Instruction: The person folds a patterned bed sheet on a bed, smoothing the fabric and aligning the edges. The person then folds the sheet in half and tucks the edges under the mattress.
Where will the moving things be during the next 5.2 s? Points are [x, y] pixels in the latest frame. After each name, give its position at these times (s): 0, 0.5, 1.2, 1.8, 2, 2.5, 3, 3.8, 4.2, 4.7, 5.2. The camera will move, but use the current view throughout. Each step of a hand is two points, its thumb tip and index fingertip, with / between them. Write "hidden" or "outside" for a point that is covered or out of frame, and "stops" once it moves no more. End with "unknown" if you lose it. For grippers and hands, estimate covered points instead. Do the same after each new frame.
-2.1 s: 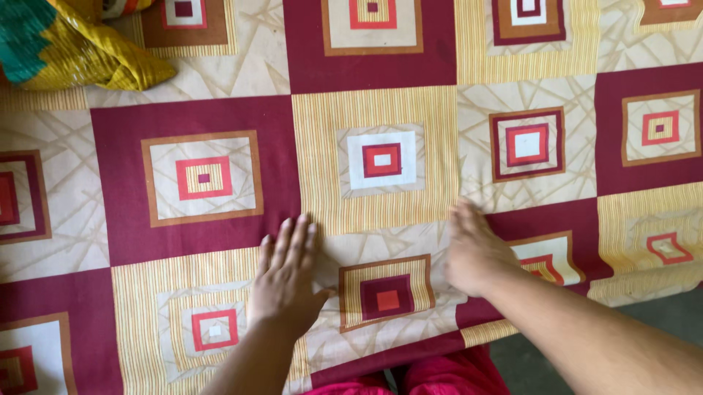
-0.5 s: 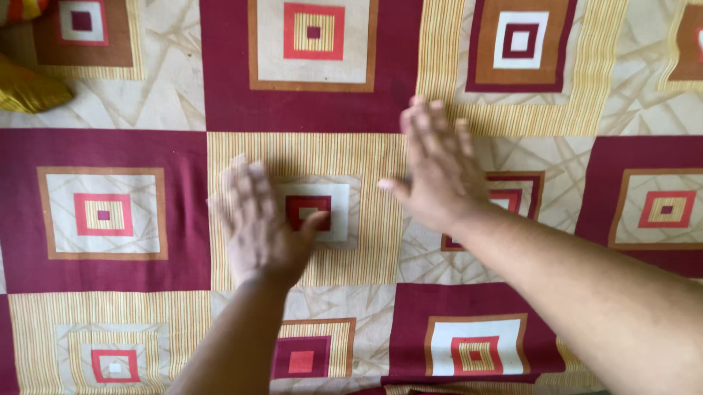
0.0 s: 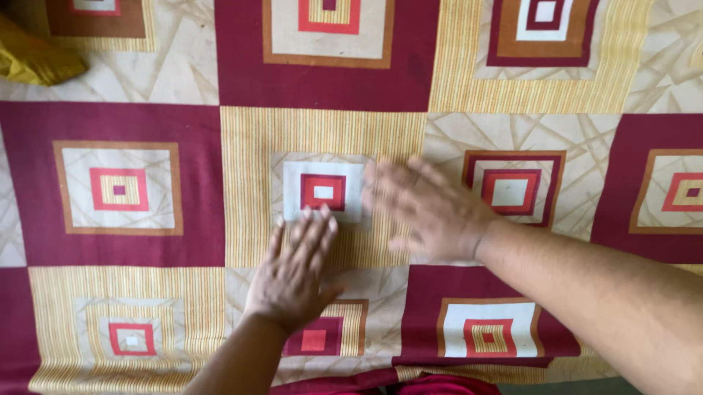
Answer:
maroon and yellow patterned bed sheet: [351, 170] [347, 182] [347, 191] [363, 182] [374, 177] [383, 189] [424, 170] [550, 174] [604, 196] [628, 206] [661, 193]
left hand: [348, 288]/[332, 220] [329, 271]/[322, 227] [338, 292]/[306, 221] [373, 350]/[386, 281] [378, 314]/[373, 242] [396, 289]/[398, 205] [400, 287]/[399, 204] [566, 302]/[573, 233] [607, 319]/[626, 242] [630, 362]/[657, 281] [650, 341]/[651, 307]
right hand: [389, 246]/[364, 187] [383, 256]/[365, 243] [395, 254]/[414, 190] [468, 299]/[476, 233] [497, 326]/[500, 263] [433, 283]/[429, 218] [483, 276]/[522, 216] [637, 304]/[696, 270] [652, 305]/[702, 265] [655, 337]/[691, 281] outside/[702, 307]

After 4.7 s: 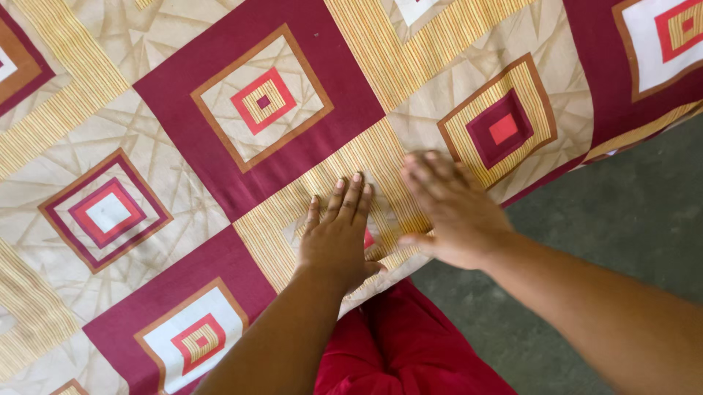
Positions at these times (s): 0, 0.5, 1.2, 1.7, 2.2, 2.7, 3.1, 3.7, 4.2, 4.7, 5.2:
maroon and yellow patterned bed sheet: [264, 148] [278, 119] [309, 74] [345, 64] [338, 53] [351, 40] outside outside outside outside outside
left hand: [385, 274]/[367, 185] [395, 243]/[390, 208] [373, 273]/[380, 266] [470, 219]/[466, 214] [470, 229]/[474, 222] [508, 173]/[494, 128] [510, 141]/[505, 77] [509, 122]/[520, 71] [523, 123]/[542, 68] [528, 126]/[537, 72] [531, 129]/[529, 73]
right hand: [399, 235]/[403, 163] [437, 191]/[433, 178] [503, 188]/[492, 183] [515, 218]/[517, 218] [558, 173]/[556, 173] [581, 135]/[584, 136] [592, 140]/[587, 139] [643, 91]/[631, 86] [646, 92]/[637, 90] [611, 134]/[607, 133] [645, 107]/[643, 111]

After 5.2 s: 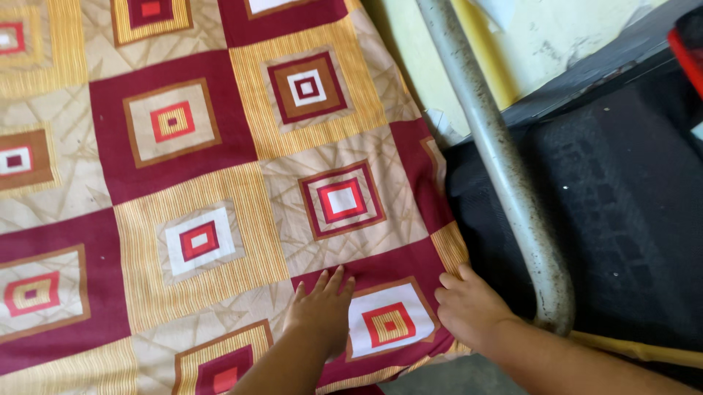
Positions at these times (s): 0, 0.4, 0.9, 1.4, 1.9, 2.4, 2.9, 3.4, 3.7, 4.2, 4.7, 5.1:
maroon and yellow patterned bed sheet: [214, 197] [196, 180] [168, 207] [170, 213] [217, 194] [194, 221] [164, 266] [126, 281] [121, 284] [103, 282] [108, 301] [109, 302]
left hand: [337, 327]/[350, 275] [314, 352]/[324, 315] [319, 365]/[310, 333] [372, 378]/[357, 345] [442, 355]/[411, 309] [438, 343]/[414, 318] [431, 333]/[419, 317] [455, 336]/[434, 328] [375, 356]/[368, 336] [358, 393]/[358, 381] [397, 385]/[394, 374] [441, 265]/[411, 275]
right hand: [453, 316]/[457, 318] [466, 306]/[470, 272] [465, 267]/[472, 266] [456, 314]/[463, 313] [483, 253]/[465, 265] [500, 251]/[474, 253] [487, 233]/[454, 236] [457, 299]/[442, 296] [474, 261]/[446, 258] [475, 263]/[457, 250] [505, 247]/[477, 226] [472, 323]/[440, 292]

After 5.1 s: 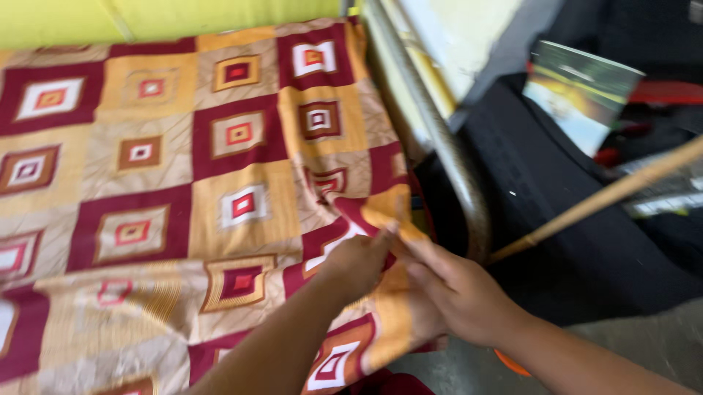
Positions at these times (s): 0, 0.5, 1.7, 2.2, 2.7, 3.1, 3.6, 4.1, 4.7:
maroon and yellow patterned bed sheet: [192, 192] [178, 179] [172, 194] [145, 197] [119, 217] [152, 223] [216, 181] [225, 159] [232, 139]
left hand: [402, 233]/[388, 255] [356, 201]/[338, 199] [344, 224]/[341, 211] [282, 232]/[282, 225] [304, 235]/[269, 218] [411, 264]/[399, 266] [458, 254]/[453, 251] [417, 123]/[415, 142] [379, 101]/[365, 89]
right hand: [414, 268]/[398, 252] [390, 233]/[389, 254] [396, 97]/[386, 98] [395, 76]/[387, 78] [339, 98]/[339, 90] [382, 99]/[372, 107] [449, 129]/[447, 137] [408, 181]/[408, 181] [417, 134]/[408, 131]

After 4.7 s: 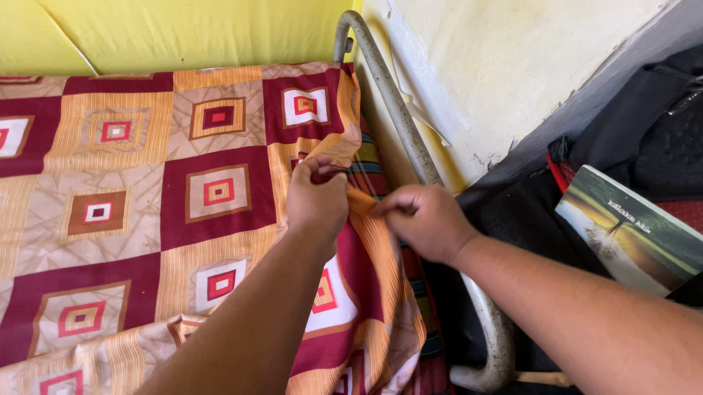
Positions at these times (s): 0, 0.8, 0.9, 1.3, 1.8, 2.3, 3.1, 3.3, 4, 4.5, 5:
maroon and yellow patterned bed sheet: [181, 219] [174, 225] [169, 228] [153, 248] [135, 252] [89, 285] [82, 285] [85, 281] [60, 291] [45, 291] [49, 287]
left hand: [344, 178]/[332, 163] [384, 223]/[366, 211] [368, 262]/[363, 259] [380, 316]/[371, 315] [395, 310]/[379, 321] [345, 315]/[338, 305] [338, 347]/[336, 341] [330, 334]/[330, 332] [302, 362]/[294, 352] [340, 347]/[331, 336] [292, 378]/[275, 368]
right hand: [382, 216]/[373, 210] [406, 124]/[407, 120] [419, 117]/[423, 103] [409, 141]/[407, 145] [391, 161]/[389, 171] [370, 310]/[333, 305] [382, 259]/[376, 269] [380, 299]/[343, 295] [382, 284]/[363, 275] [338, 330]/[317, 336] [385, 301]/[374, 302]

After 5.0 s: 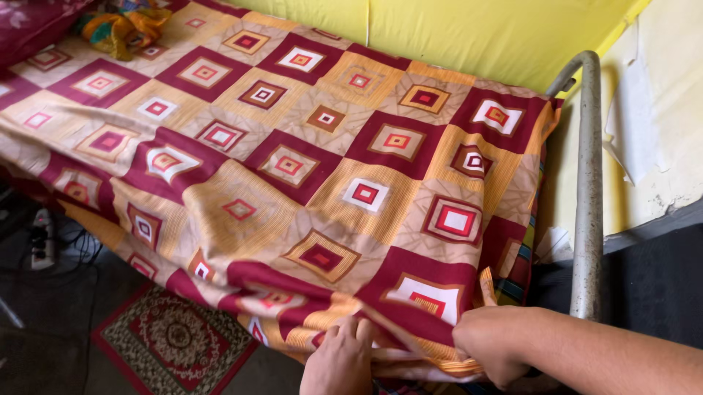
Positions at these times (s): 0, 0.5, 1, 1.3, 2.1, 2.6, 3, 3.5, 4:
maroon and yellow patterned bed sheet: [291, 176] [279, 184] [303, 200] [315, 202] [323, 188] [327, 176] [351, 188] [348, 202] [349, 199]
left hand: [371, 361]/[363, 342] [392, 384]/[390, 379] outside outside [400, 286]/[387, 267] [443, 263]/[429, 262] [471, 387]/[448, 387] outside/[518, 388] outside
right hand: [509, 378]/[493, 368] [509, 359]/[492, 354] [453, 342]/[432, 334] [428, 299]/[413, 280] [481, 279]/[469, 264] [487, 285]/[481, 282] [520, 357]/[510, 361] [521, 329]/[500, 325] [547, 354]/[529, 324]

